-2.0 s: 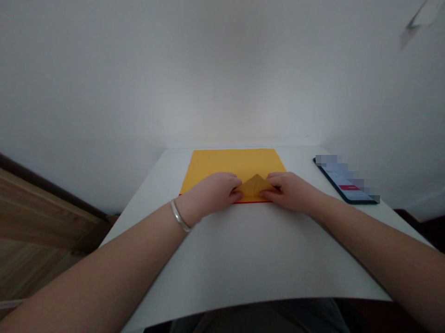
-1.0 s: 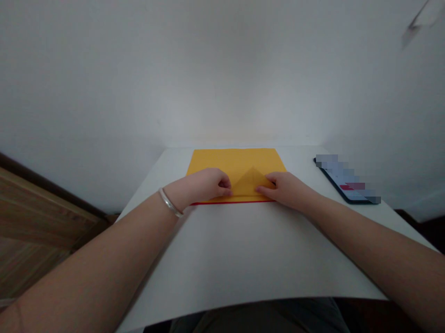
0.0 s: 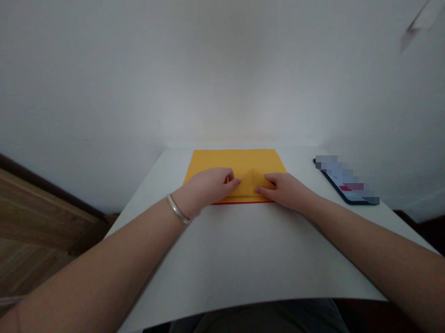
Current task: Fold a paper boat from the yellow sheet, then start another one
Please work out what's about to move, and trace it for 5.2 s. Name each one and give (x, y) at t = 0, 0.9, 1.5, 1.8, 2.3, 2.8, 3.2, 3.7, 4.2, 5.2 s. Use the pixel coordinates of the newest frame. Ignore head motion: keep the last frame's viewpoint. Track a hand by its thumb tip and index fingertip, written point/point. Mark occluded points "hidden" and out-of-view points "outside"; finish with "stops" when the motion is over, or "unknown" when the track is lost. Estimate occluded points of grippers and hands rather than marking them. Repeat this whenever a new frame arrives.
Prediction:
left hand: (239, 181)/(230, 186) (248, 196)/(256, 175) (249, 200)/(260, 183) (250, 202)/(262, 186) unknown
right hand: (257, 189)/(269, 192) (255, 188)/(257, 177) (264, 192)/(272, 191) (268, 194)/(278, 195) (271, 195)/(275, 195) (273, 196)/(276, 196) (263, 195)/(275, 191) (252, 189)/(267, 183) (250, 191)/(266, 183) (264, 199)/(273, 189)

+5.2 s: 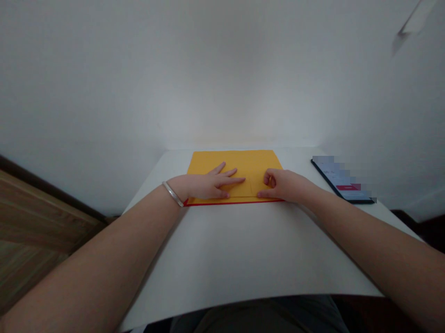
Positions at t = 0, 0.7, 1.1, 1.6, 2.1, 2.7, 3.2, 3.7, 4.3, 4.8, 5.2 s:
folded yellow paper boat: (252, 187) (251, 187) (248, 185) (247, 180) (246, 180) (246, 176) (248, 164) (249, 161) (244, 161) (245, 165) (245, 165)
left hand: (227, 194)/(244, 180) (222, 190)/(240, 183) (235, 195)/(239, 185) (245, 188)/(234, 183) (244, 188)/(244, 174) (234, 177)/(244, 161) (244, 176)/(237, 147) (243, 170)/(231, 137) (246, 164)/(245, 144) (248, 168)/(248, 146) (247, 170)/(246, 146)
right hand: (258, 195)/(267, 186) (281, 196)/(281, 197) (269, 192)/(278, 192) (249, 187)/(257, 177) (249, 186)/(251, 172) (258, 177)/(250, 157) (261, 164)/(259, 153) (258, 167)/(258, 157) (246, 174)/(244, 153) stops

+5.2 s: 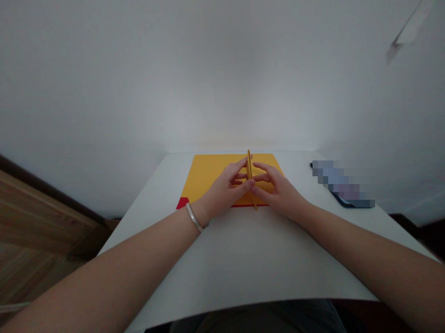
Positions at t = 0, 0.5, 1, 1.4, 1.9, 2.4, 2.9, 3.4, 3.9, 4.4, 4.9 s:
folded yellow paper boat: (251, 177) (254, 176) (253, 183) (253, 191) (254, 196) (256, 194) (255, 195) (253, 195) (253, 194) stops
left hand: (254, 182)/(252, 158) (254, 182)/(251, 158) (242, 183)/(256, 164) (239, 186)/(257, 174) (236, 197)/(254, 183) (237, 196)/(251, 184) (236, 196)/(253, 190) (242, 196)/(248, 193) (245, 194)/(250, 186) (249, 197)/(250, 184) (248, 198)/(247, 180)
right hand: (250, 187)/(250, 164) (258, 185)/(253, 164) (266, 181)/(248, 166) (268, 186)/(250, 174) (268, 189)/(256, 181) (268, 184)/(259, 183) (270, 190)/(259, 189) (258, 199)/(260, 192) (254, 202)/(256, 189) (250, 201)/(249, 183) (248, 201)/(248, 178)

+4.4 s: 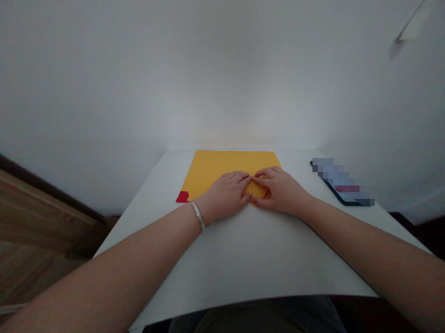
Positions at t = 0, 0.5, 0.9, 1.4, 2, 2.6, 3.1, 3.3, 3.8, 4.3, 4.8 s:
left hand: (251, 194)/(252, 181) (250, 194)/(249, 177) (250, 194)/(247, 176) (252, 194)/(238, 188) (246, 189)/(238, 185) (248, 191)/(255, 181) (250, 188)/(255, 183) (250, 188)/(254, 184) (249, 193)/(253, 181) (241, 187)/(246, 177) (248, 196)/(244, 189)
right hand: (252, 198)/(251, 180) (250, 197)/(250, 175) (251, 197)/(261, 188) (252, 194)/(271, 193) (257, 187)/(270, 185) (263, 180)/(260, 179) (251, 191)/(255, 190) (248, 193)/(254, 189) (253, 205)/(256, 193) (255, 207)/(257, 194) (253, 198)/(254, 186)

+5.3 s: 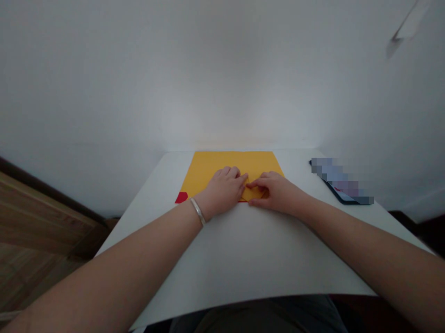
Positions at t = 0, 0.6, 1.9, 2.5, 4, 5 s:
folded yellow paper boat: (250, 190) (252, 187) (250, 186) (250, 185) (253, 176) (253, 175)
left hand: (244, 186)/(247, 178) (249, 193)/(247, 177) (256, 198)/(247, 175) (255, 197)/(241, 177) (253, 167)/(255, 166) (234, 156)/(238, 158)
right hand: (249, 203)/(249, 190) (249, 198)/(249, 181) (256, 190)/(259, 179) (255, 187)/(254, 175) (260, 171)/(259, 170) (272, 158)/(272, 161)

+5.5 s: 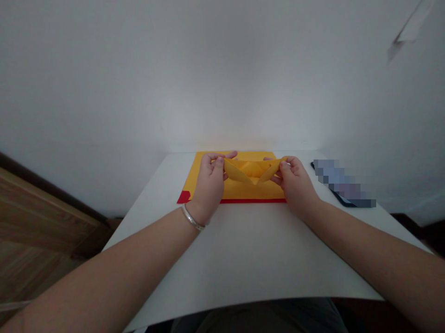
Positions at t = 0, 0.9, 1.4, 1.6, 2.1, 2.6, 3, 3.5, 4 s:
folded yellow paper boat: (252, 172) (253, 170) (254, 177) (254, 181) (252, 184) (251, 184) (248, 186) stops
left hand: (224, 157)/(224, 159) (218, 161)/(223, 159) (220, 171)/(220, 173) (219, 174)/(219, 179) (217, 175)/(216, 178) (217, 180)/(214, 179) (227, 179)/(233, 177) (227, 180)/(232, 182) (238, 183)/(230, 183)
right hand: (280, 160)/(280, 162) (284, 165)/(282, 164) (283, 178)/(284, 177) (285, 177)/(285, 184) (281, 180)/(282, 185) (280, 182)/(284, 187) (273, 182)/(263, 184) (257, 186)/(264, 186) (256, 186)/(245, 189)

